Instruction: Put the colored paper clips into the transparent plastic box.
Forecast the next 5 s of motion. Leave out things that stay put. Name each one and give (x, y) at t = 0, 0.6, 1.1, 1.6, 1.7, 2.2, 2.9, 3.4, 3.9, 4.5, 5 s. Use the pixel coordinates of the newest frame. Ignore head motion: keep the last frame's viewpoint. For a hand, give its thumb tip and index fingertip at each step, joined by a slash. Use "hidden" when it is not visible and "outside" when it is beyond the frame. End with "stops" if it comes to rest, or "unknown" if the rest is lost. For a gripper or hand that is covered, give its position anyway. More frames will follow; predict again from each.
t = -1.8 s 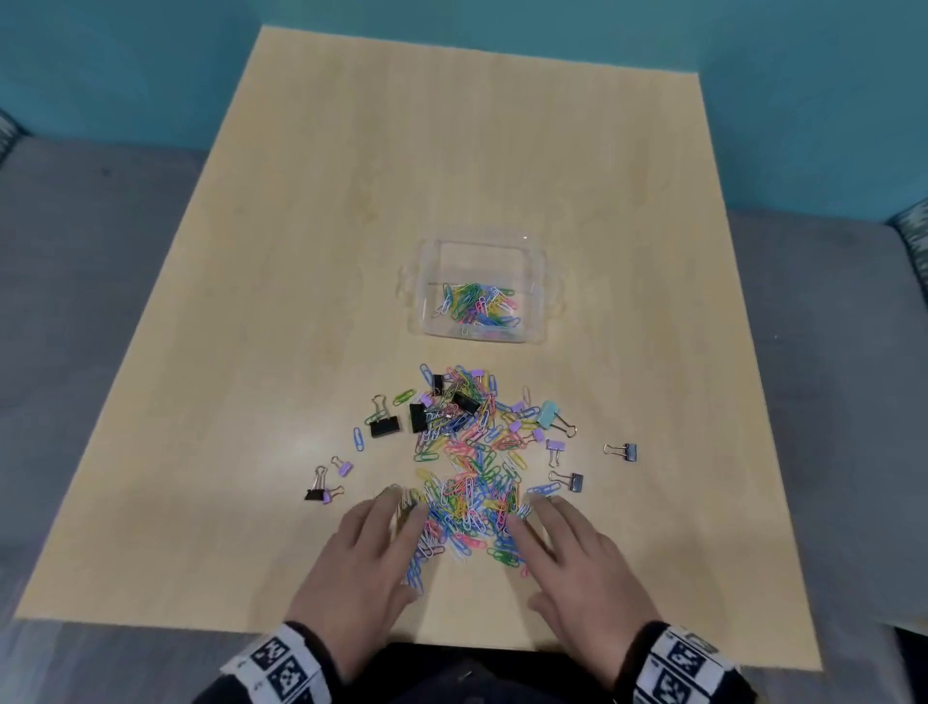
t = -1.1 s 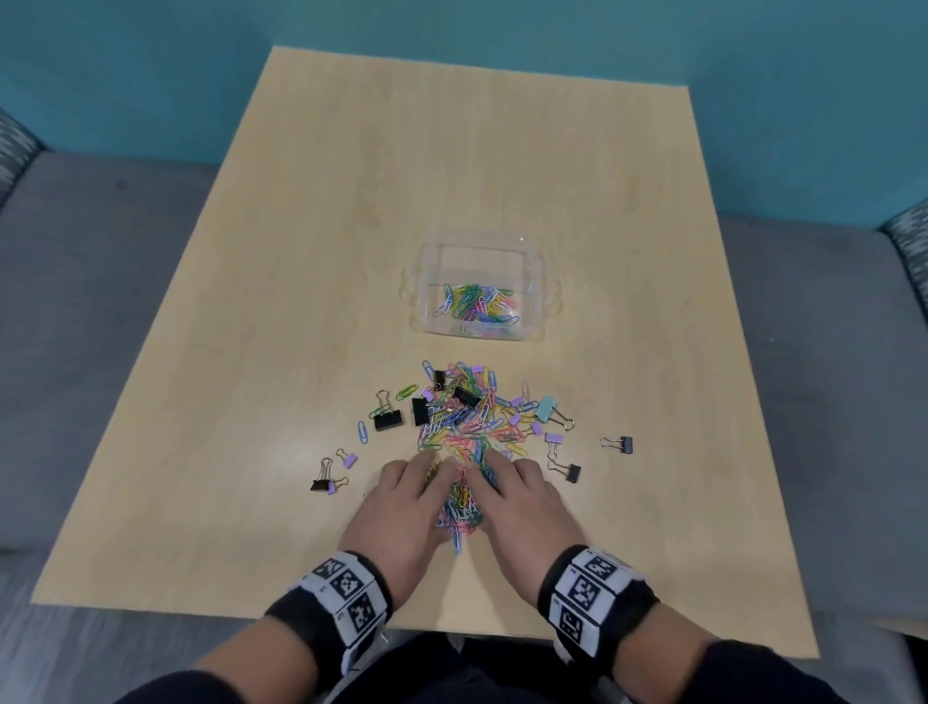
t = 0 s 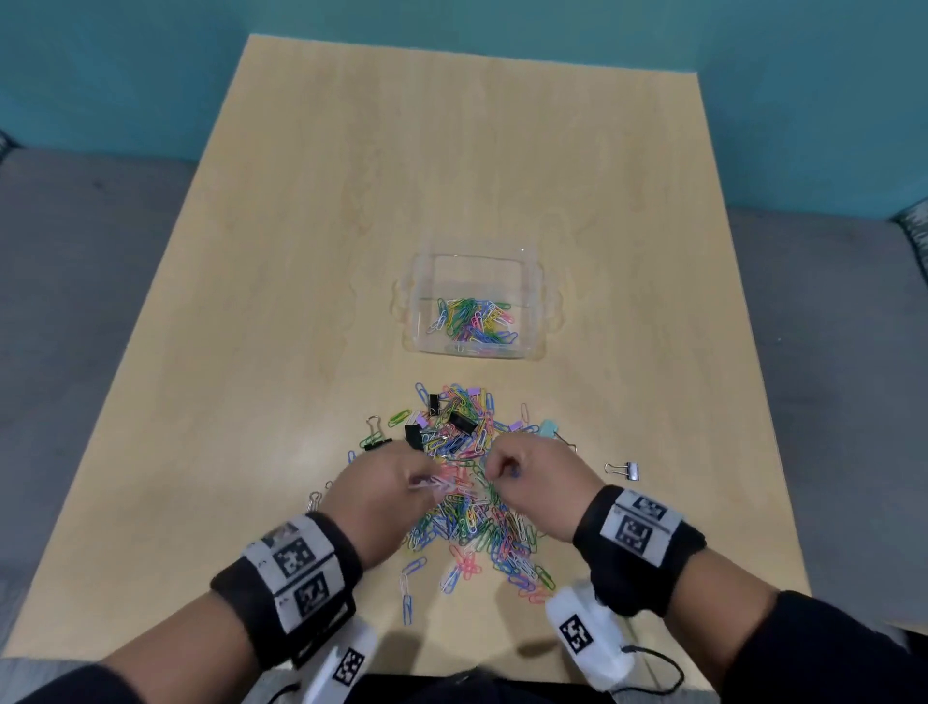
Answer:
bunch of colored paper clips: (464, 482) (473, 320) (461, 524) (457, 530) (454, 528) (455, 504) (461, 496) (469, 358) (465, 514) stops
left hand: (446, 486)/(447, 480) (441, 336)/(439, 311) (431, 630)/(450, 607) (429, 601)/(429, 503) (442, 576)/(439, 493) (430, 525)/(437, 508) (394, 536)/(414, 523) (433, 363)/(439, 365) (424, 449)/(431, 416) (459, 571)/(450, 488) (407, 542)/(433, 522)
right hand: (508, 483)/(494, 485) (514, 335)/(506, 316) (524, 610)/(516, 613) (487, 595)/(478, 501) (468, 560)/(467, 482) (495, 542)/(469, 489) (526, 507)/(491, 496) (511, 358)/(503, 366) (520, 468)/(504, 412) (477, 568)/(474, 491) (505, 543)/(485, 507)

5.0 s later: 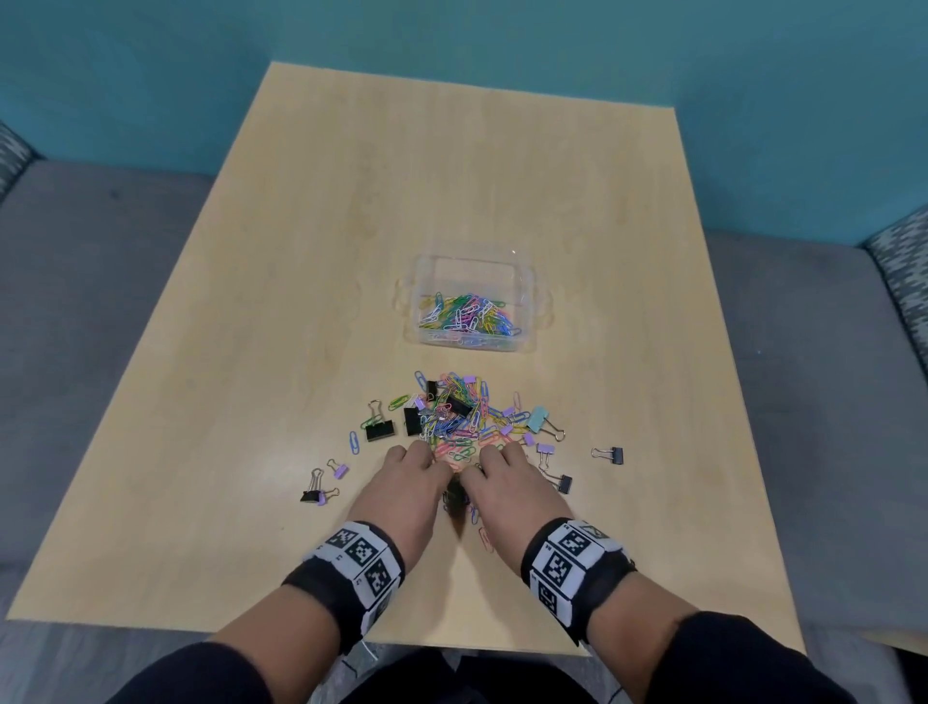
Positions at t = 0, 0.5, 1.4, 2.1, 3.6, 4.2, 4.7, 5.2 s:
bunch of colored paper clips: (457, 491) (458, 476) (470, 302) (459, 494) (464, 402) (475, 482) (473, 485) (458, 486)
left hand: (404, 518)/(430, 498) (415, 478)/(431, 479) (447, 292)/(450, 277) (445, 558)/(444, 460) (440, 402)/(440, 407) (440, 358)/(445, 334) (420, 543)/(415, 544) (439, 525)/(456, 462)
right hand: (498, 517)/(479, 485) (515, 480)/(483, 472) (490, 294)/(489, 281) (477, 571)/(479, 478) (493, 402)/(489, 409) (506, 366)/(497, 337) (500, 569)/(482, 539) (489, 519)/(476, 466)

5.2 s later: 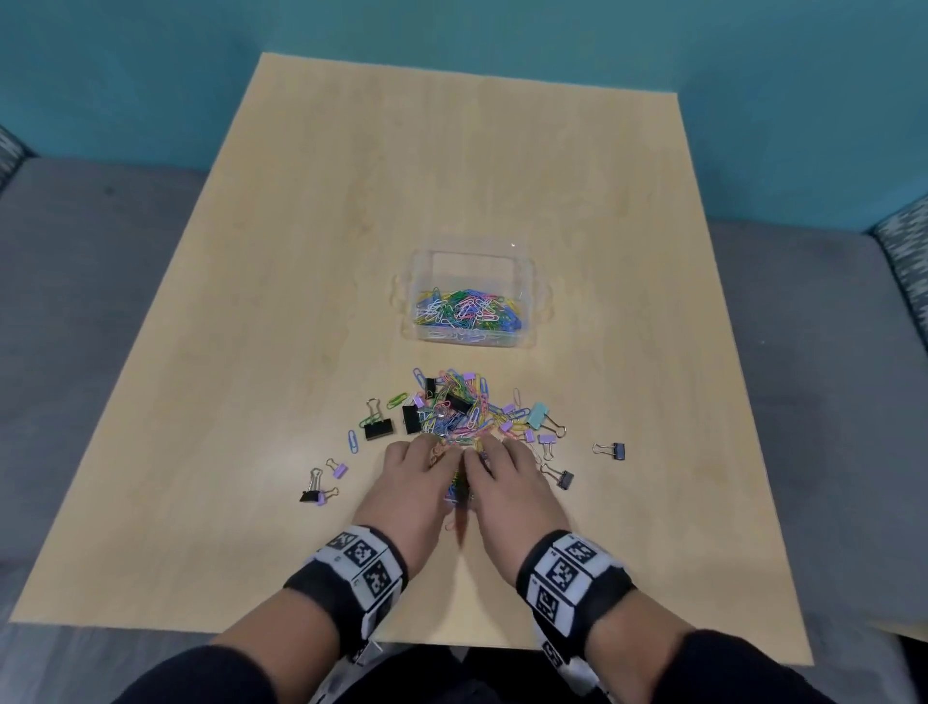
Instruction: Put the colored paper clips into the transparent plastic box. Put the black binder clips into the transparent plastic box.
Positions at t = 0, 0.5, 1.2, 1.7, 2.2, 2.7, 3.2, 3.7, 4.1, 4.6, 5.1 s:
bunch of colored paper clips: (458, 485) (460, 471) (459, 469) (469, 302) (472, 490) stops
teal binder clip: (536, 417) (536, 417) (536, 417) (535, 416) (534, 415) (587, 409) stops
left hand: (440, 524)/(455, 461) (412, 512)/(437, 498) (434, 459)/(435, 467) (454, 295)/(458, 285) (381, 478)/(388, 445) (382, 552)/(394, 495) (387, 571)/(402, 514) (391, 572)/(408, 517) (391, 568)/(406, 514) (393, 559)/(407, 515) (393, 555)/(407, 513)
right hand: (489, 518)/(475, 464) (504, 496)/(476, 477) (517, 460)/(492, 462) (496, 293)/(486, 287) (562, 451)/(549, 434) (592, 478)/(572, 440) (583, 511)/(550, 480) (549, 491)/(536, 448) (578, 482)/(559, 445) (547, 497)/(527, 458) (554, 482)/(528, 448)

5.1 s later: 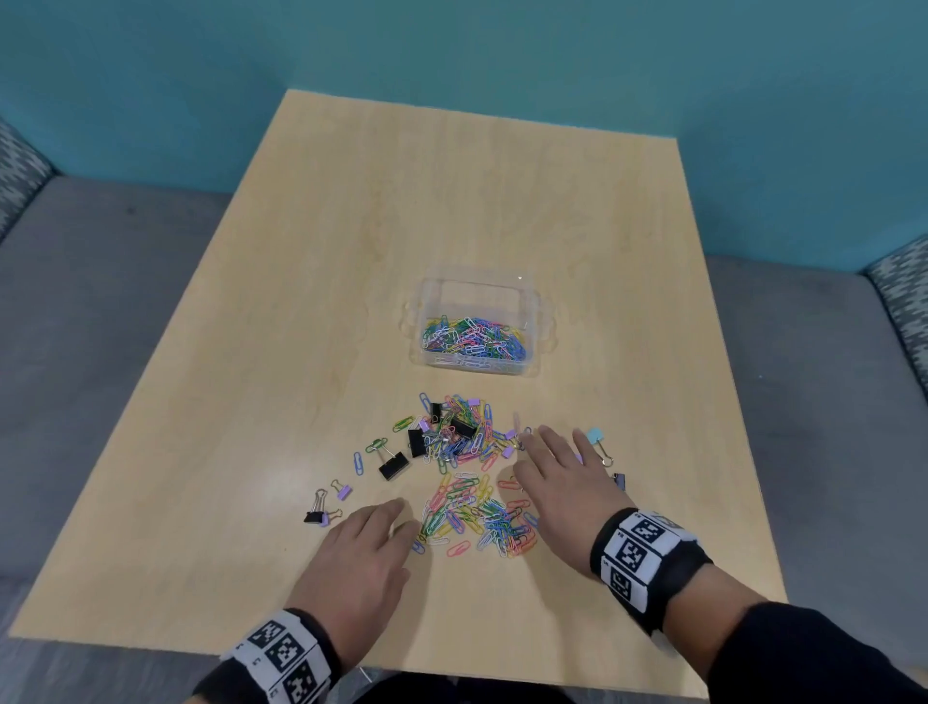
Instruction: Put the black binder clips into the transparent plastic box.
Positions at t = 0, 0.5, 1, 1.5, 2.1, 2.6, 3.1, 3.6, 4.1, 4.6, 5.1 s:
large black binder clip: (393, 464) (393, 464) (395, 449) (404, 456) (406, 489) (342, 515) (335, 503) stops
small purple binder clip: hidden hidden (506, 430) (506, 430) (506, 430) (510, 431) (543, 437) stops
left hand: (395, 580)/(409, 537) (393, 584)/(410, 530) (395, 549)/(411, 496) (376, 538)/(391, 488) (366, 551)/(394, 518) (323, 565)/(340, 534) (368, 572)/(387, 528) (378, 565)/(395, 530) (380, 566)/(398, 527) (381, 559)/(395, 530) (381, 568)/(393, 540)
right hand: (556, 511)/(531, 476) (546, 462)/(519, 416) (537, 478)/(513, 412) (544, 525)/(536, 469) (518, 556)/(500, 517) (539, 511)/(511, 455) (569, 530)/(532, 491) (548, 494)/(540, 480) (537, 495)/(531, 484) (542, 480)/(534, 480) (563, 549)/(528, 511)

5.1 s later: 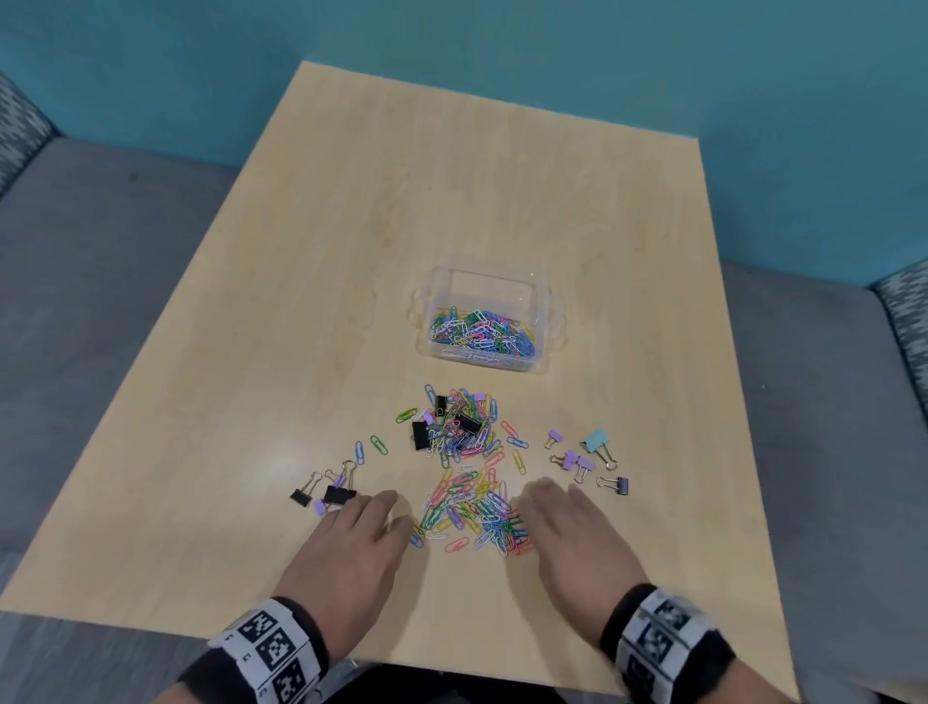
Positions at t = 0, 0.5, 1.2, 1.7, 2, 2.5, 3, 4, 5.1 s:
bunch of colored paper clips: (471, 512) (471, 512) (471, 512) (471, 512) (471, 512) (471, 512) (469, 490) (473, 500) (496, 512)
large black binder clip: (420, 435) (420, 435) (421, 434) (425, 441) (397, 429) (377, 407) stops
left hand: (379, 561)/(392, 533) (422, 523)/(392, 483) (425, 483)/(415, 443) (422, 463)/(416, 442) (398, 447)/(395, 423) (424, 468)/(426, 433) (441, 503)/(433, 461) (442, 517)/(449, 475) (429, 429)/(422, 420)
right hand: (564, 552)/(529, 511) (495, 524)/(511, 480) (488, 544)/(498, 495) (493, 528)/(495, 489) (494, 524)/(495, 494) (497, 528)/(499, 496) (496, 527)/(497, 497) (499, 516)/(481, 470) (479, 448)/(474, 449)

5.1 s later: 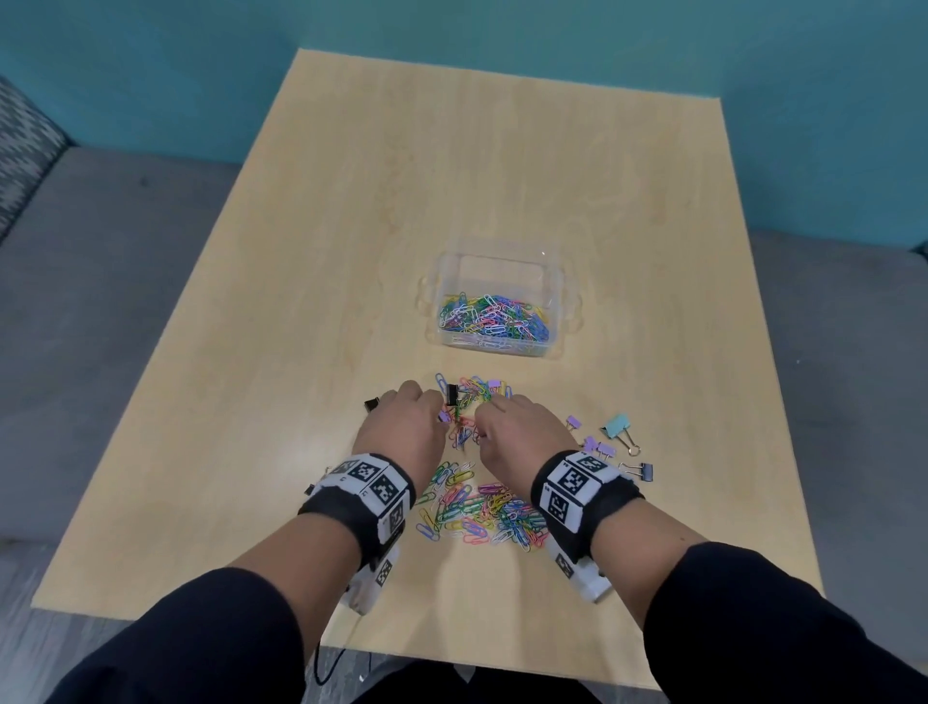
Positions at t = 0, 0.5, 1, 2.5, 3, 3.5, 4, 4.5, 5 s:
large black binder clip: hidden (468, 420) (545, 427) (504, 453) (463, 443) (424, 433) (386, 423) (386, 423) hidden
small black binder clip: hidden hidden (593, 499) (512, 490) (512, 501) (568, 479) (618, 460) stops
small purple binder clip: (444, 417) hidden hidden (394, 417) (394, 417) (394, 417) (394, 417) (394, 417) hidden
left hand: (441, 420)/(434, 411) (442, 420)/(438, 416) (395, 428)/(395, 415) (462, 466)/(479, 454) (492, 487)/(502, 477) (462, 452)/(452, 464) (446, 466)/(455, 422) (463, 472)/(461, 426) (447, 410)/(443, 392)
right hand: (493, 437)/(488, 438) (490, 431)/(490, 435) (590, 443)/(585, 436) (538, 494)/(532, 494) (538, 495)/(533, 499) (565, 485)/(548, 471) (505, 462)/(495, 413) (501, 448)/(487, 389) (522, 434)/(508, 413)

